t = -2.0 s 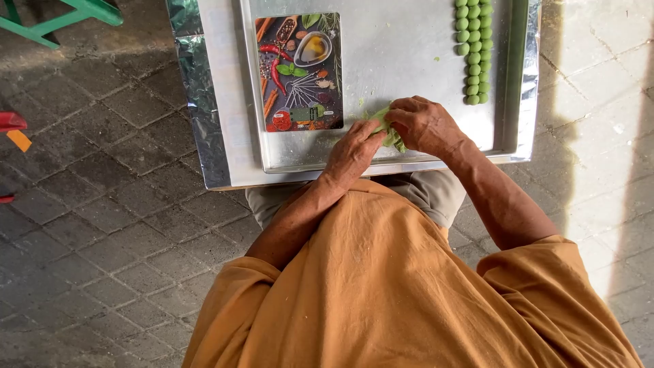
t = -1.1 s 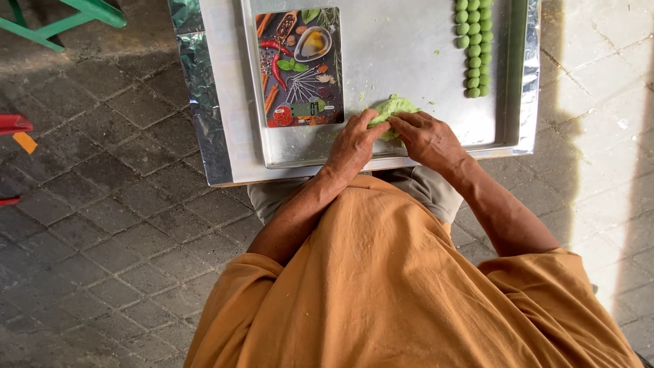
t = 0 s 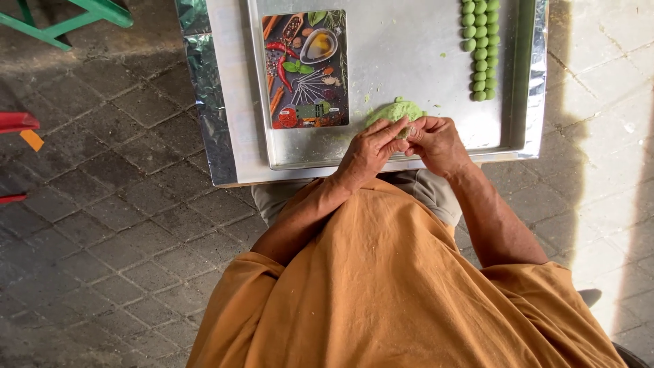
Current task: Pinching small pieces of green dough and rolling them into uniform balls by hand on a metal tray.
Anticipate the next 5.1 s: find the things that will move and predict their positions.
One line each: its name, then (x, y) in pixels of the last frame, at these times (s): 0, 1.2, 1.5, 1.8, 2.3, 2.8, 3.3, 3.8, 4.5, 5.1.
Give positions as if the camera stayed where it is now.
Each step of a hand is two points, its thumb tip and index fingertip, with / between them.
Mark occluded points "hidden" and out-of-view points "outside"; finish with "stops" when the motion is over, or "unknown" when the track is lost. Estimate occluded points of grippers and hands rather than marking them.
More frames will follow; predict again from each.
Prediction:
small piece of green dough: (403, 133) (385, 133) (354, 104) (313, 68) (310, 56) (310, 56) (310, 56) (332, 71) (383, 139) (303, 71)
left hand: (405, 142)/(408, 119) (387, 136)/(389, 121) (354, 112)/(360, 108) (313, 66)/(312, 56) (244, 72)/(239, 44) (224, 77)/(229, 49) (230, 71)/(237, 48) (331, 65)/(327, 72) (378, 141)/(384, 137) (288, 63)/(286, 44)
right hand: (406, 130)/(407, 132) (389, 130)/(390, 130) (405, 122)/(407, 128) (424, 120)/(417, 109) (440, 120)/(426, 119) (438, 118)/(435, 113) (434, 116)/(428, 113) (411, 115)/(404, 111) (390, 141)/(390, 137) (420, 123)/(418, 114)

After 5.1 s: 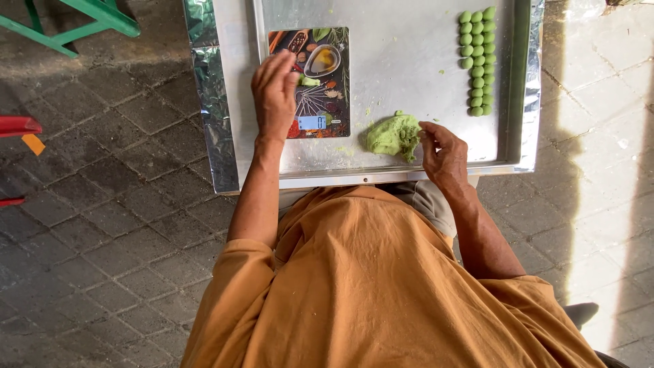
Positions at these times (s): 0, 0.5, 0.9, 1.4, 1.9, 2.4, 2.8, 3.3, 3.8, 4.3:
small piece of green dough: (310, 81) (311, 76) (311, 76) (312, 75) (382, 147) (390, 146) (392, 165) (395, 162) (392, 152) (389, 156)
left hand: (295, 72)/(293, 54) (248, 85)/(250, 59) (243, 84)/(251, 59) (311, 82)/(307, 63) (377, 146)/(372, 150) (389, 150)/(390, 143) (395, 170)/(386, 146) (387, 157)/(395, 152) (389, 146)/(389, 146) (386, 153)/(388, 150)
right hand: (421, 133)/(420, 125) (438, 131)/(433, 138) (428, 131)/(424, 137) (427, 129)/(422, 134) (379, 148)/(379, 141) (394, 145)/(390, 140) (396, 164)/(403, 139) (396, 160)/(398, 156) (387, 160)/(394, 142) (390, 161)/(393, 144)

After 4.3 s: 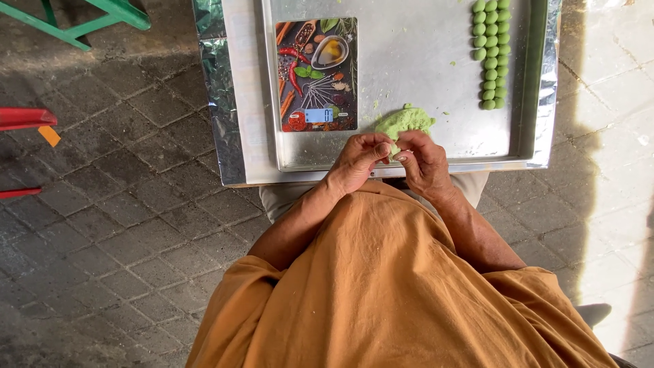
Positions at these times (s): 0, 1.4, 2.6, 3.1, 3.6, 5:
small piece of green dough: (394, 149) (399, 141) (396, 134) (401, 153) (390, 135) (398, 139)
left hand: (392, 146)/(394, 144) (395, 136)/(395, 132) (392, 129)/(393, 128) (397, 149)/(395, 149) (386, 131)/(388, 126) (392, 132)/(393, 125)
right hand: (396, 155)/(400, 137) (406, 140)/(406, 139) (406, 137)/(399, 134) (396, 157)/(398, 145) (390, 141)/(397, 130) (400, 136)/(402, 128)

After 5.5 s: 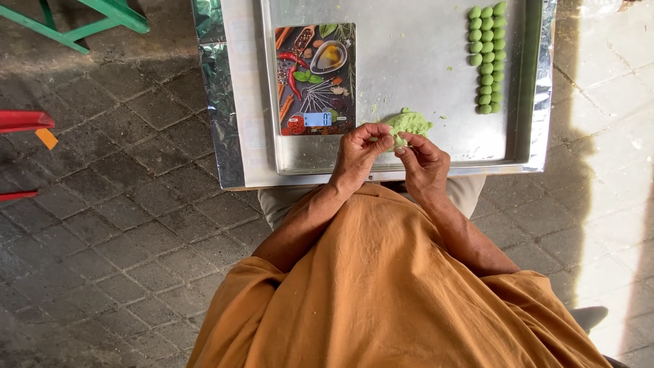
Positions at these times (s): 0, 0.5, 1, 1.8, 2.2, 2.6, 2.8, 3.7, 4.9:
left hand: (393, 138)/(391, 129) (392, 147)/(400, 145) (384, 143)/(383, 143) (396, 141)/(397, 125) (394, 138)/(399, 138) (391, 143)/(397, 136) (388, 138)/(393, 153) (389, 145)/(393, 140) (384, 138)/(386, 135)
right hand: (397, 148)/(401, 135) (398, 152)/(413, 130) (397, 138)/(391, 138) (393, 140)/(400, 130) (399, 147)/(403, 139) (397, 151)/(407, 145) (387, 160)/(396, 137) (396, 144)/(397, 142) (388, 149)/(396, 137)

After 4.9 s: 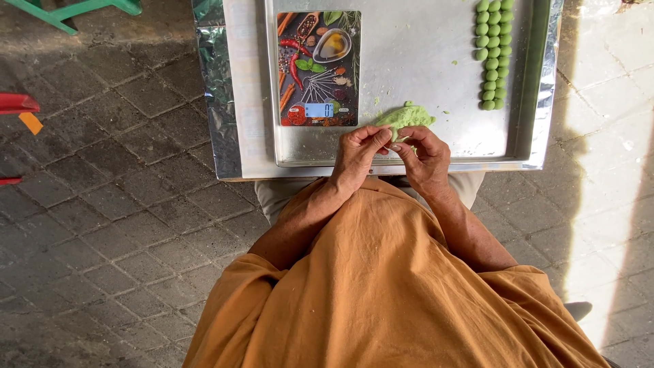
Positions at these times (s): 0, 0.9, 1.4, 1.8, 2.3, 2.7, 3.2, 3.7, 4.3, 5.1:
small piece of green dough: (394, 136) (400, 138) (398, 135) (397, 140) (398, 142) (399, 136) (407, 130) hidden hidden hidden
left hand: (388, 132)/(390, 129) (395, 134)/(398, 128) (389, 134)/(393, 129) (392, 139)/(394, 128) (392, 141)/(401, 129) (388, 134)/(390, 126) (392, 135)/(401, 117) (365, 191)/(368, 137) (362, 114)/(403, 77) (351, 169)/(378, 108)
right hand: (391, 143)/(401, 132) (401, 146)/(412, 124) (401, 136)/(402, 124) (406, 129)/(389, 136) (399, 138)/(398, 141) (406, 132)/(404, 136) (434, 121)/(419, 105) (393, 150)/(405, 87) (393, 147)/(419, 85) (387, 191)/(394, 132)

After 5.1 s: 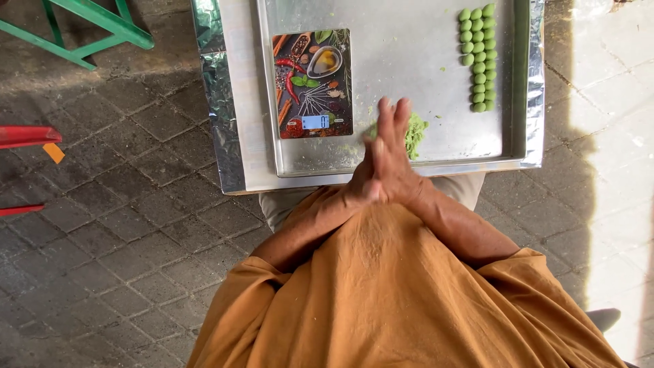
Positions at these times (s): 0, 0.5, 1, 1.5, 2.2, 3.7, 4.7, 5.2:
left hand: (339, 171)/(359, 114) (328, 186)/(343, 120) (342, 178)/(353, 112) (341, 136)/(364, 96) (336, 205)/(334, 145) (338, 146)/(363, 89) (332, 141)/(361, 90) (318, 141)/(348, 90)
right hand: (376, 192)/(376, 135) (363, 199)/(358, 138) (375, 178)/(381, 122) (370, 168)/(380, 111) (344, 192)/(345, 136) (344, 159)/(369, 98) (363, 153)/(372, 94) (362, 153)/(376, 96)

